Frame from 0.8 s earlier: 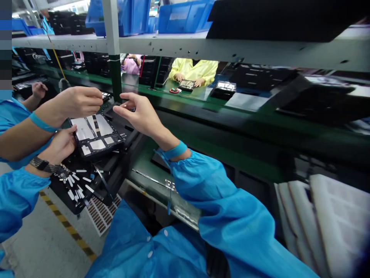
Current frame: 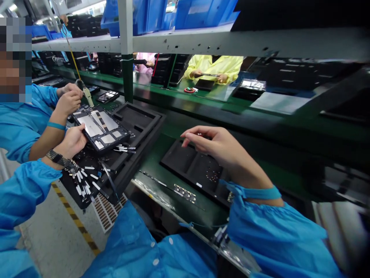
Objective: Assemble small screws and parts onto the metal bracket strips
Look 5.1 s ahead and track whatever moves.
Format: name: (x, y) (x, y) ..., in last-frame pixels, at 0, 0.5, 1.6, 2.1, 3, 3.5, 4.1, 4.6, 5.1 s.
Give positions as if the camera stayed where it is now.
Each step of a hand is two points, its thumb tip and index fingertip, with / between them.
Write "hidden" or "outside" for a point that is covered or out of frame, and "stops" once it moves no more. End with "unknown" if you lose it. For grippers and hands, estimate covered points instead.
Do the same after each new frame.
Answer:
black tablet chassis with silver panels: (101, 129) (102, 131) (110, 130) (118, 127) (118, 127) (118, 127) (118, 127) (118, 127) hidden
left hand: (88, 123)/(92, 115) (88, 130)/(89, 127) (87, 135)/(89, 135) (82, 134)/(81, 138) (103, 127)/(97, 132) (120, 83)/(114, 77) (144, 33)/(134, 40) (213, 10)/(209, 10) outside
right hand: (181, 134)/(182, 141) (192, 146)/(191, 155) (230, 170)/(228, 172) (233, 171)/(227, 175) (236, 172)/(224, 175) (238, 179)/(224, 182) (244, 176)/(226, 180) (245, 180)/(231, 175) (256, 178)/(243, 179)

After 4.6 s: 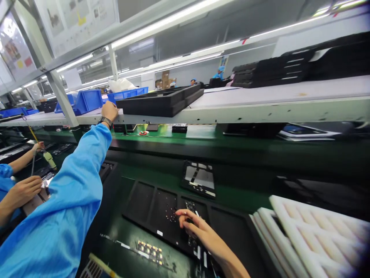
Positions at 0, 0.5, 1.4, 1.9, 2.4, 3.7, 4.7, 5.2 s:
small circuit board with black-and-white flex strip: hidden hidden hidden hidden (156, 254) (146, 258) (156, 257) (155, 258)
left hand: (118, 108)/(117, 108) (106, 98)/(105, 101) (156, 254)/(158, 248) (157, 257)/(157, 252) (157, 254)/(156, 255) (154, 243)/(152, 245) (159, 239)/(154, 233) (161, 243)/(154, 237)
right hand: (178, 219)/(174, 215) (180, 216)/(178, 218) (177, 217)/(182, 222) (175, 221)/(177, 224) (172, 224)/(175, 227) (167, 251)/(168, 257) (158, 243)/(161, 249) (157, 248)/(161, 252)

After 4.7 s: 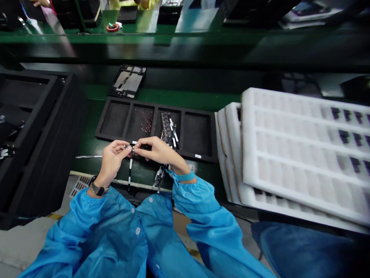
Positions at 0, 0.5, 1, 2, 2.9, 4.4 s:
small circuit board with black-and-white flex strip: (131, 160) (130, 161) (132, 159) (92, 150) (122, 138) hidden
left hand: (134, 148)/(128, 145) (135, 150)/(129, 148) (127, 148)/(122, 148) (94, 156)/(90, 153) (123, 136)/(117, 133) (103, 60)/(101, 67)
right hand: (133, 151)/(135, 154) (131, 155)/(135, 156) (126, 146)/(130, 148) (134, 113)/(133, 115) (126, 139)/(127, 143) (176, 123)/(174, 131)

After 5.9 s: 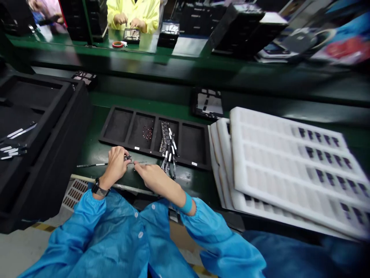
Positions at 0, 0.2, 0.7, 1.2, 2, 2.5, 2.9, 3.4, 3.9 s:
small circuit board with black-and-white flex strip: (127, 158) (129, 160) (119, 162) (132, 163) (130, 165) (133, 166) stops
left hand: (128, 159)/(129, 156) (128, 159)/(130, 159) (126, 149)/(121, 142) (136, 150)/(131, 147) (134, 151)/(131, 148) (136, 153)/(132, 150) (135, 154)/(131, 153) (139, 157)/(133, 155) (134, 157)/(130, 155)
right hand: (146, 173)/(135, 168) (142, 170)/(135, 166) (136, 151)/(135, 152) (138, 155)/(136, 157) (137, 154)/(137, 157) (136, 156)/(137, 159) (135, 158)/(136, 161) (135, 162)/(138, 163) (133, 157)/(139, 157)

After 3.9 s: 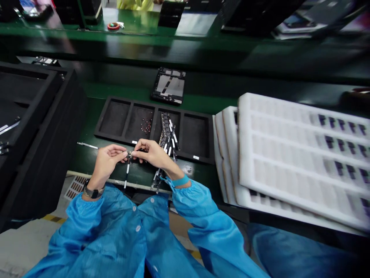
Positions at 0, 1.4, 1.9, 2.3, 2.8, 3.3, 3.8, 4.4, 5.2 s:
small circuit board with black-and-white flex strip: (128, 164) (95, 153) (103, 143) (124, 133) (127, 138) (128, 138) (129, 128) hidden hidden
left hand: (130, 153)/(126, 150) (91, 158)/(93, 148) (106, 150)/(101, 145) (125, 136)/(119, 133) (131, 139)/(124, 135) (133, 141)/(125, 136) (128, 127)/(124, 124) (124, 91)/(125, 93) (120, 154)/(122, 148)
right hand: (129, 153)/(136, 152) (138, 119)/(143, 120) (135, 132)/(136, 134) (131, 140)/(131, 143) (131, 143)/(131, 147) (132, 144)/(132, 146) (133, 137)/(132, 136) (150, 123)/(148, 122) (136, 164)/(128, 163)

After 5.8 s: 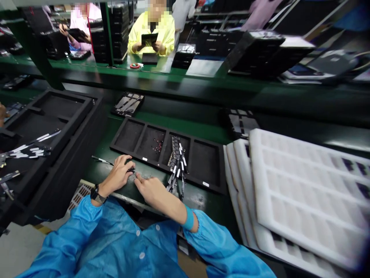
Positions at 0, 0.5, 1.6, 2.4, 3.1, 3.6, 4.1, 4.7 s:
small circuit board with black-and-white flex strip: (131, 170) (130, 172) (135, 176) (135, 179) (134, 181) (135, 180) (135, 182) (125, 179)
left hand: (130, 170)/(134, 169) (128, 166)/(131, 167) (139, 164)/(135, 160) (144, 170)/(139, 165) (143, 170)/(137, 166) (139, 167)/(134, 165) (140, 169)/(134, 167) (128, 170)/(124, 168)
right hand: (143, 185)/(137, 183) (141, 175)/(137, 180) (141, 169)/(141, 171) (140, 176)/(142, 179) (140, 174)/(142, 177) (138, 171)/(140, 174) (138, 173)/(139, 175) (158, 157)/(155, 154)

